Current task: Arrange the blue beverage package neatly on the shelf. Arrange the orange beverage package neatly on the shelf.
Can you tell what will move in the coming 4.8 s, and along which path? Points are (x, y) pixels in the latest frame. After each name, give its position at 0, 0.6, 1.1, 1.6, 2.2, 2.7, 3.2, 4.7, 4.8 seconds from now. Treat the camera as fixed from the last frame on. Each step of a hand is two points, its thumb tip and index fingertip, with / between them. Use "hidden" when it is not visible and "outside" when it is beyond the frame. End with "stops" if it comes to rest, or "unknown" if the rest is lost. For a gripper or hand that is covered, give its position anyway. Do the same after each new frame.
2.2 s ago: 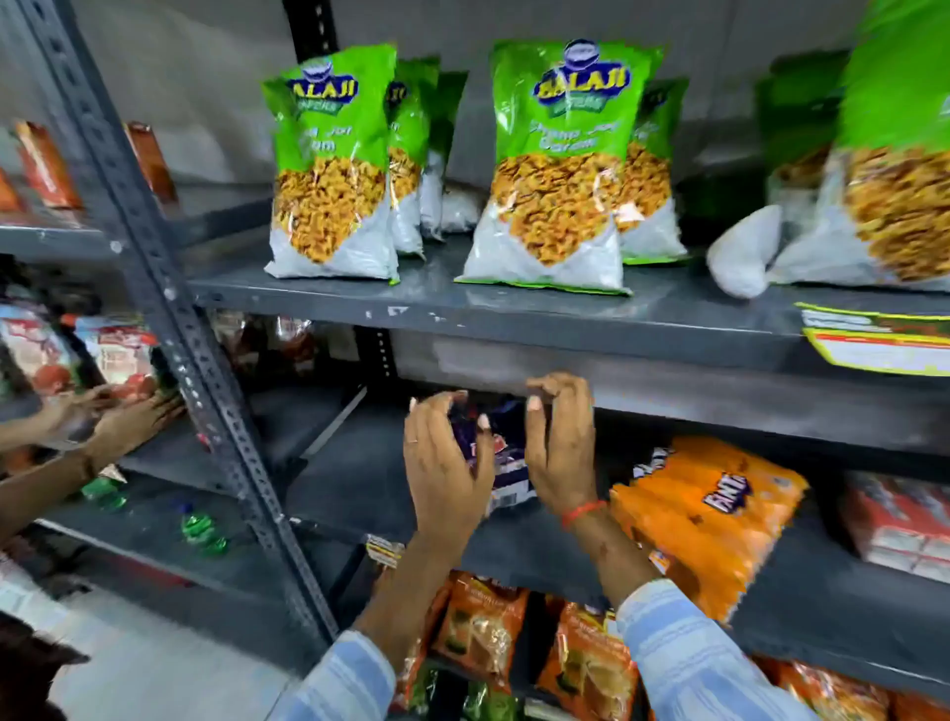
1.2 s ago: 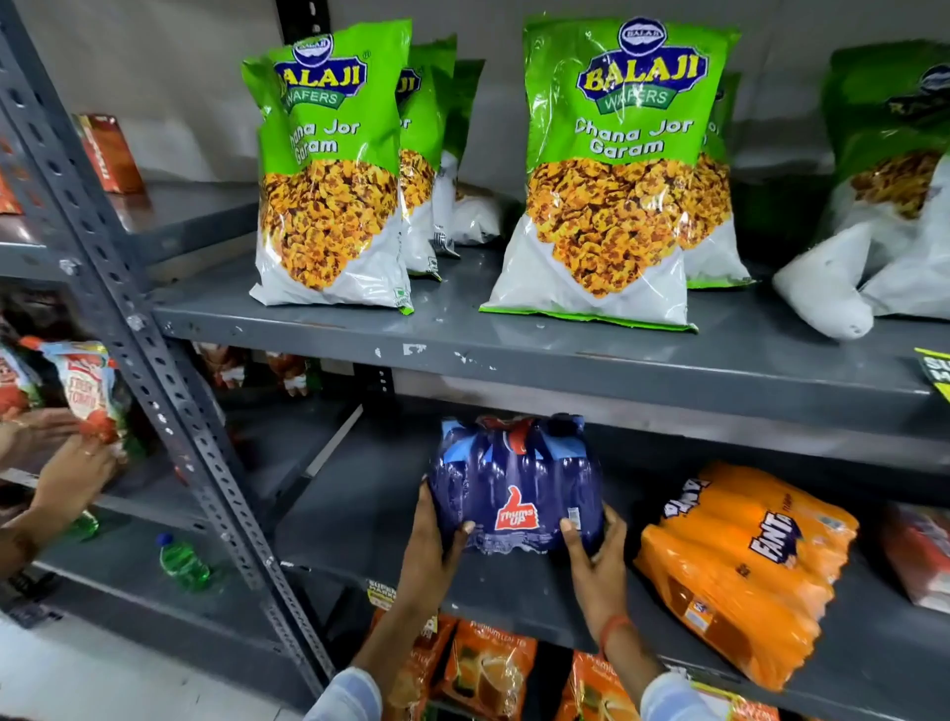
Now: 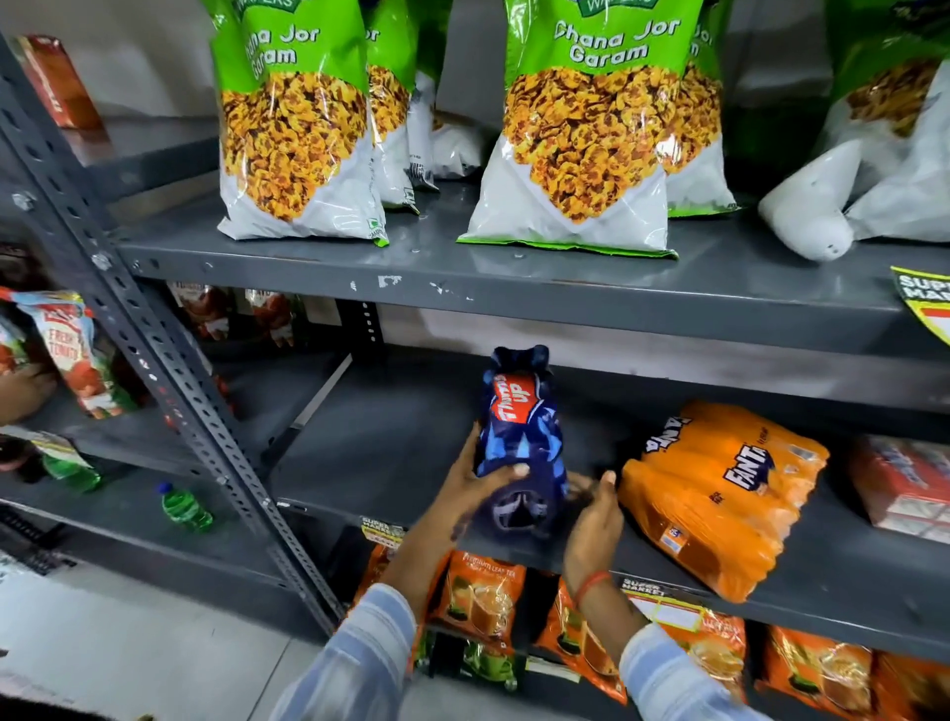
blue Thums Up bottle pack: (520, 443) (518, 439) (497, 457) (483, 459) stops
orange Fanta bottle pack: (724, 494) (724, 494) (724, 494) (724, 494) (718, 491) (778, 468) (776, 477) (725, 511) (716, 510)
left hand: (530, 474)/(498, 431) (479, 462)/(437, 429) (438, 474)/(420, 452) (574, 484)/(505, 440) (746, 500)/(657, 484) (748, 506)/(679, 443) outside/(754, 488) (653, 525)/(619, 491) (649, 524)/(609, 492)
right hand: (604, 474)/(562, 475) (598, 436)/(611, 422) (568, 473)/(581, 454) (639, 456)/(641, 437) (776, 446)/(776, 452) (834, 525)/(851, 511) (904, 494)/(856, 492) (839, 484)/(774, 479) (830, 485)/(771, 479)

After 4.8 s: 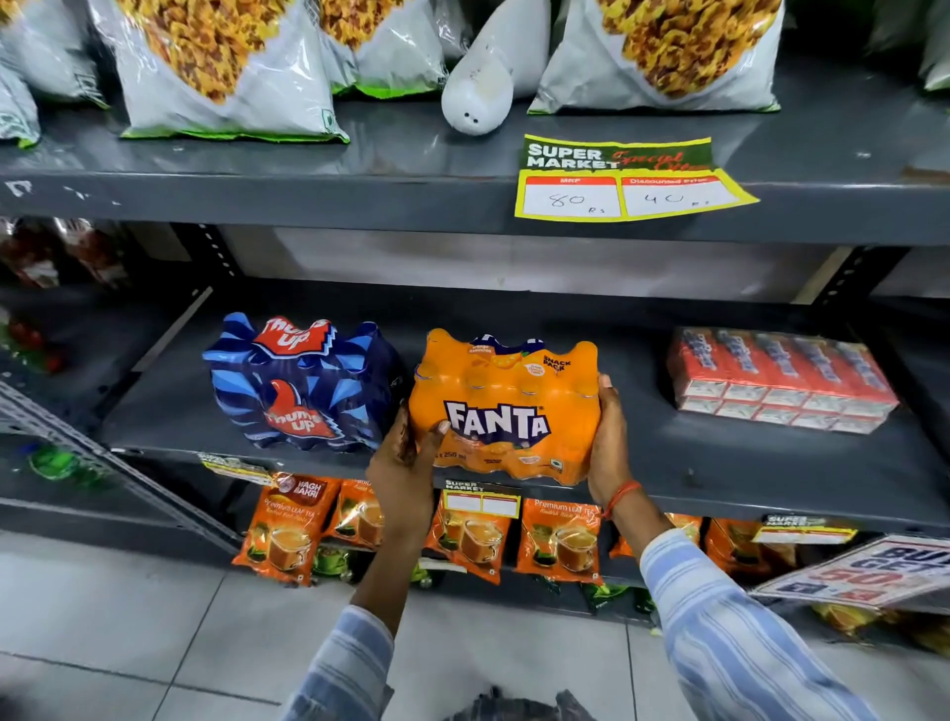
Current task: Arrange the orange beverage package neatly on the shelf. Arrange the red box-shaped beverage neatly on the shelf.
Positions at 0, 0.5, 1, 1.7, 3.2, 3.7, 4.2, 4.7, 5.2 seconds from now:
red juice carton pack: (781, 381) (781, 381) (716, 374) (713, 395) (710, 410) (692, 434) (677, 442) (718, 448) (746, 449)
left hand: (442, 428)/(414, 403) (509, 400)/(440, 365) (731, 382)/(678, 359) (732, 422)/(693, 387) (766, 471)/(727, 408) (682, 458)/(670, 414) (660, 460)/(622, 419) (697, 459)/(658, 423) (722, 466)/(679, 429)
right hand: (601, 375)/(573, 376) (620, 364)/(615, 350) (801, 389)/(837, 368) (887, 431)/(876, 430) (852, 391)/(839, 386) (855, 414)/(839, 398) (847, 441)/(827, 416) (884, 452)/(878, 425) (917, 457)/(907, 429)

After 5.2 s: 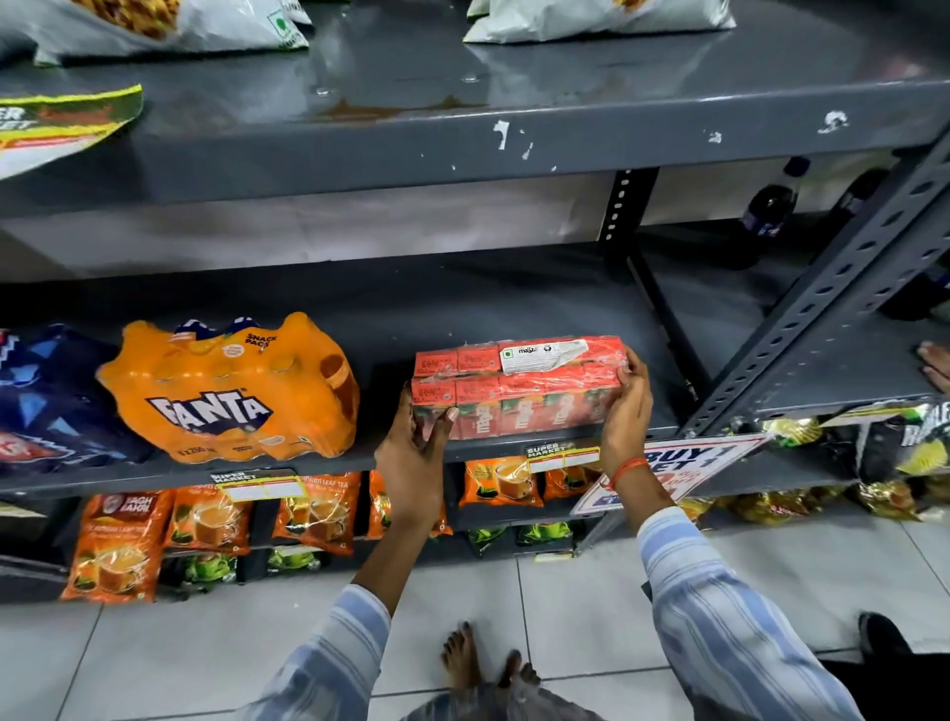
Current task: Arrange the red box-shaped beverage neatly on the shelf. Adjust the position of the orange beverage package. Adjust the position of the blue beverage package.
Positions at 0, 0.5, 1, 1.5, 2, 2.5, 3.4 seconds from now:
orange Fanta bottle pack: (230, 389) (230, 389) (230, 392) (263, 384) (260, 383) (262, 382) (156, 390)

